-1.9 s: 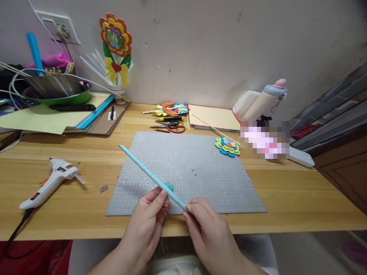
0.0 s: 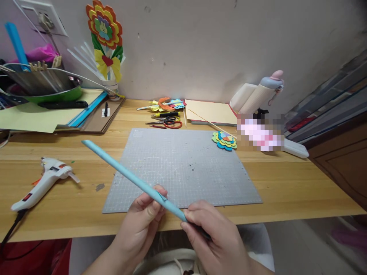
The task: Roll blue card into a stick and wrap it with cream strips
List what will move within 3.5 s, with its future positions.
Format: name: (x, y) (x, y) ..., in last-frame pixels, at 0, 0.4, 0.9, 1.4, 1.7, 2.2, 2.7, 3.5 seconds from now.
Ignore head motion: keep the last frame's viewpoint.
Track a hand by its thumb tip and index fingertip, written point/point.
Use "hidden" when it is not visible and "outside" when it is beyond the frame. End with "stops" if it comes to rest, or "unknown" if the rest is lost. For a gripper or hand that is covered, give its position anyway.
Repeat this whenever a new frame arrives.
rolled light blue paper stick: (154, 195) (152, 196) (154, 196) (154, 197) (154, 197) (151, 205) (160, 195) (160, 200)
left hand: (160, 201)/(159, 197) (162, 203)/(160, 197) (162, 204)/(163, 199) (161, 204)/(163, 205) (161, 205)/(164, 207) (158, 215)/(163, 215) (162, 201)/(164, 201) (164, 204)/(164, 202)
right hand: (190, 226)/(180, 224) (195, 223)/(186, 230) (186, 229)/(183, 231) (183, 231)/(185, 232) (185, 233)/(187, 232) (185, 242)/(189, 236) (186, 225)/(193, 224) (184, 229)/(184, 230)

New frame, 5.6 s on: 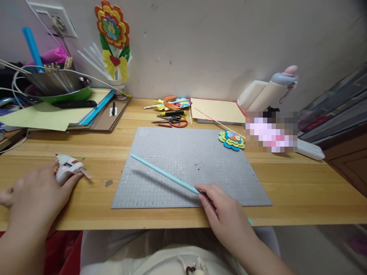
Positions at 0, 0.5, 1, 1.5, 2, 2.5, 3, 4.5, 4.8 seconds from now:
rolled light blue paper stick: (186, 186) (187, 183) (177, 180) stops
white hot glue gun: hidden hidden hidden (146, 228) (148, 231) (149, 233) (153, 233) (154, 237) (153, 237)
right hand: (203, 196)/(195, 192) (204, 195)/(196, 190) (203, 201)/(192, 191) (206, 202)/(195, 190) (207, 204)/(195, 192) (206, 203)/(194, 193) (206, 205)/(195, 194) stops

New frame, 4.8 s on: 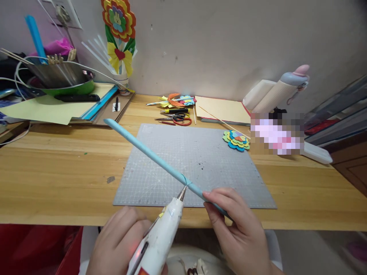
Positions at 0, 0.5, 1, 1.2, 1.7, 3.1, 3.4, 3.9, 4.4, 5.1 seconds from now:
rolled light blue paper stick: (181, 178) (181, 179) (181, 179) (181, 180) (182, 180) (219, 157) (191, 143) (184, 153) (222, 159) (198, 162)
white hot glue gun: (159, 238) (161, 239) (161, 238) (159, 238) (157, 238) (147, 228) (154, 223) (158, 225) (124, 203) hidden
left hand: (155, 241)/(154, 234) (155, 242)/(154, 235) (158, 241)/(152, 240) (161, 249)/(155, 231) (157, 241)/(155, 226) (149, 242)/(157, 228) (152, 236)/(159, 233) (164, 233)/(163, 237) (126, 211)/(132, 202) unknown
right hand: (212, 208)/(203, 199) (212, 207)/(204, 199) (210, 207)/(201, 198) (210, 208)/(202, 200) (211, 207)/(202, 198) (208, 196)/(202, 191) (196, 195)/(190, 192) (197, 193)/(193, 198) (214, 178)/(205, 179) (184, 177)/(173, 173)

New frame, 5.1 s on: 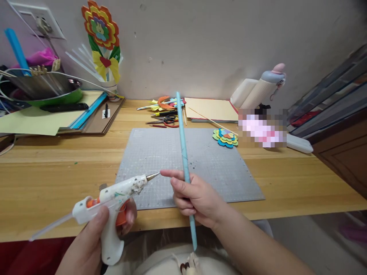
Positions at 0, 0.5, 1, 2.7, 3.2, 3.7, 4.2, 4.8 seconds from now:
rolled light blue paper stick: (185, 163) (209, 167) (218, 166) (180, 173) (173, 190) (165, 194) (153, 232) (158, 263)
right hand: (171, 178)/(162, 175) (196, 175)/(190, 172) (208, 173)/(205, 170) (191, 190)/(184, 190) (189, 202)/(174, 203) (186, 214)/(180, 217) (192, 247)/(180, 227) (189, 271)/(172, 241)

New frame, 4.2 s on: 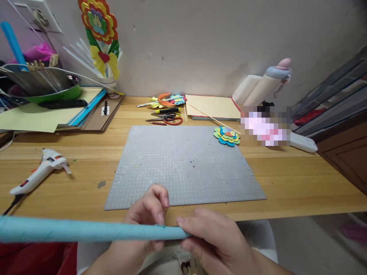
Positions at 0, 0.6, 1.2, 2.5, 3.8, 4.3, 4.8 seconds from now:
rolled light blue paper stick: (149, 232) (153, 265) (148, 244) (153, 206) (168, 192) (163, 196) (158, 201)
left hand: (161, 244)/(156, 227) (152, 271)/(154, 257) (159, 253)/(156, 223) (156, 209)/(156, 203) (177, 213)/(165, 191) (148, 196)/(147, 192) (163, 207)/(163, 198)
right hand: (189, 248)/(177, 228) (186, 273)/(169, 243) (187, 245)/(174, 231) (186, 227)/(175, 215) (188, 212)/(192, 219) unknown

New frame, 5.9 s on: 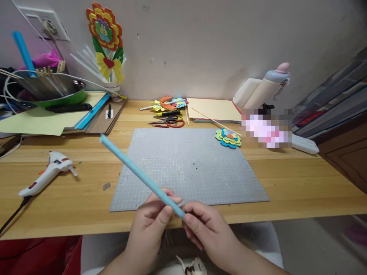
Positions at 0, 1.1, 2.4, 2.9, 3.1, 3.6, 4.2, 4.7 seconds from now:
rolled light blue paper stick: (168, 201) (181, 198) (180, 198) (177, 197) (179, 195) (179, 198) (181, 197) (183, 195)
left hand: (172, 204)/(179, 205) (182, 200)/(177, 216) (176, 199)/(181, 212) (176, 194)/(171, 211) (175, 194)/(175, 208) (183, 199)/(177, 214) (181, 201)/(181, 218) (183, 198)/(181, 203)
right hand: (184, 214)/(179, 223) (187, 209)/(192, 216) (193, 210)/(190, 219) (186, 212)/(192, 222) (186, 209)/(191, 217) (184, 210)/(189, 217) (186, 211)/(189, 217) (189, 208)/(195, 220)

